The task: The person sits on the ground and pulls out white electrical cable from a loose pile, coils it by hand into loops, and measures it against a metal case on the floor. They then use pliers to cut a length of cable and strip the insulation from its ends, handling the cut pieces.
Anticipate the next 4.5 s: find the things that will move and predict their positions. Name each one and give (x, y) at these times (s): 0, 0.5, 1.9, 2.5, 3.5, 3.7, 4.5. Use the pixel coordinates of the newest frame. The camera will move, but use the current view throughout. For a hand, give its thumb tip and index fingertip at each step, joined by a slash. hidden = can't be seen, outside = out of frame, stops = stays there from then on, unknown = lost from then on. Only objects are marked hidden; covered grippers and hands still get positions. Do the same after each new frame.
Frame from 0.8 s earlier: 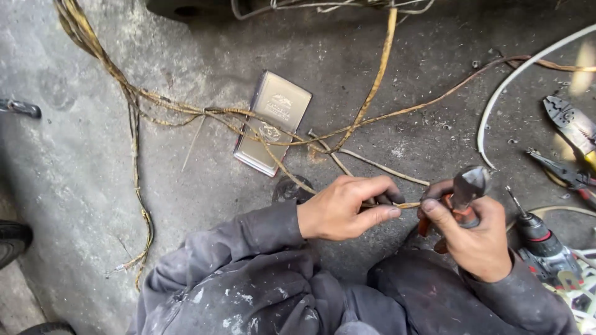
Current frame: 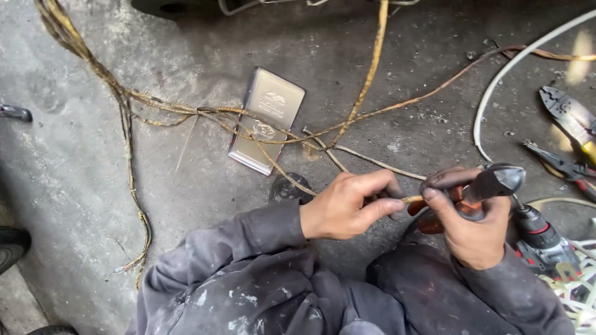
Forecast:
orange-handled cutting pliers: (470, 195) (452, 184) (481, 194) (466, 218) (525, 202) (501, 204) (426, 245)
dirty yellowish cable: (410, 199) (417, 200) (397, 200) (408, 205) (418, 199) (442, 202) (414, 183)
left hand: (398, 205)/(393, 198) (405, 208)/(402, 197) (301, 209)/(308, 152) (393, 199)/(403, 193) (359, 225)/(382, 179) (445, 225)/(443, 194) (414, 186)/(407, 184)
right hand: (430, 193)/(438, 185) (436, 195)/(431, 177) (440, 201)/(442, 192) (426, 222)/(432, 208) (486, 192)/(493, 184) (464, 194)/(467, 197) (422, 270)/(409, 250)

